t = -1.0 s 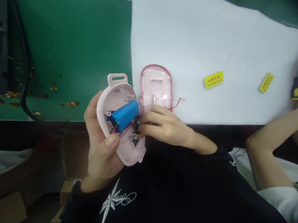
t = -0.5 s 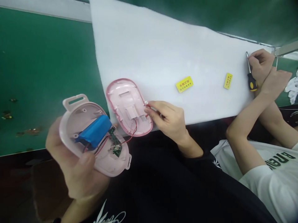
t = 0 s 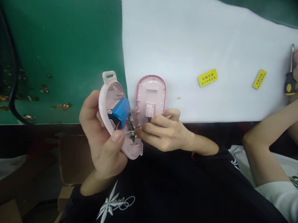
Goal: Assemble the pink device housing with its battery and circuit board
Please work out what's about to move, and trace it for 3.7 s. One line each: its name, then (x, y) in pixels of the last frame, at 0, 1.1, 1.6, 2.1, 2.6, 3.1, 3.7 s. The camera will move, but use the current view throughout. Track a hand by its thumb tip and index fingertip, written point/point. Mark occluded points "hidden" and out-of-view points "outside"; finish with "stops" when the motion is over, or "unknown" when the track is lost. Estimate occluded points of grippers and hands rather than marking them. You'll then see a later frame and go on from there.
pink housing base with blue battery and circuit board: (121, 118) (124, 117) (126, 118) (129, 121) (132, 122) (125, 121) (127, 122)
pink housing cover with wires: (151, 104) (152, 105) (150, 104) (154, 110) (155, 110) stops
left hand: (128, 138)/(98, 93) (131, 133)/(106, 91) (133, 130)/(117, 88) (136, 123)/(124, 84) (136, 126)/(127, 87) (122, 126)/(115, 88) (126, 129)/(116, 90)

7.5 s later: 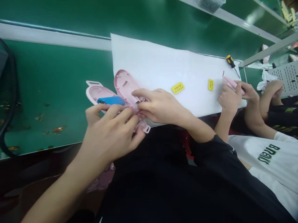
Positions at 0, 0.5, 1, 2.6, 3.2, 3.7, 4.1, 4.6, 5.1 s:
pink housing base with blue battery and circuit board: (112, 104) (101, 104) (120, 123) (67, 147) stops
pink housing cover with wires: (129, 91) (116, 83) (98, 103) (60, 120) (70, 114) (81, 117) (91, 105) (91, 111) (88, 105)
left hand: (141, 128)/(134, 127) (111, 107)/(113, 119) (130, 126)/(124, 126) (48, 139)/(42, 125) (75, 137)/(58, 121) (80, 126)/(76, 115) (88, 124)/(84, 112) (87, 124)/(84, 113) (85, 125)/(81, 113)
right hand: (142, 113)/(141, 111) (125, 112)/(124, 114) (137, 117)/(117, 106) (76, 157)/(76, 156) (51, 134)/(63, 134) outside outside outside outside

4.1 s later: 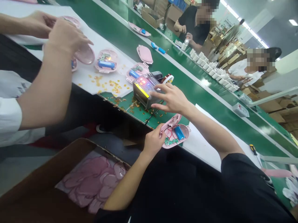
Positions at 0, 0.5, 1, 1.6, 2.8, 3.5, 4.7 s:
pink housing cover with wires: (171, 123) (167, 125) (169, 122) (163, 121) (169, 121) stops
left hand: (162, 130)/(164, 124) (160, 130)/(163, 124) (160, 130)/(161, 124) (154, 130)/(152, 121) (161, 129)/(160, 123) (160, 130)/(161, 123) (161, 129)/(163, 123)
right hand: (151, 108)/(149, 94) (137, 98)/(141, 93) (155, 91)/(149, 89) (170, 122)/(168, 122) (168, 128)/(166, 127) (164, 128)/(161, 128) (164, 128)/(161, 128)

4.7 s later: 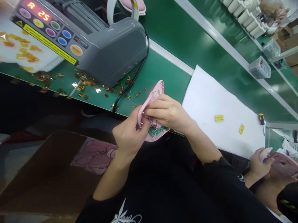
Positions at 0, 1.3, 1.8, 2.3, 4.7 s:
pink housing base with blue battery and circuit board: (156, 129) (152, 131) (181, 141) (192, 140) (205, 142)
pink housing cover with wires: (150, 103) (150, 121) (188, 118) (189, 126) (198, 134)
right hand: (145, 114)/(142, 114) (158, 133)/(151, 109) (196, 158)/(178, 122) (196, 155)/(186, 123) (202, 143)/(204, 135)

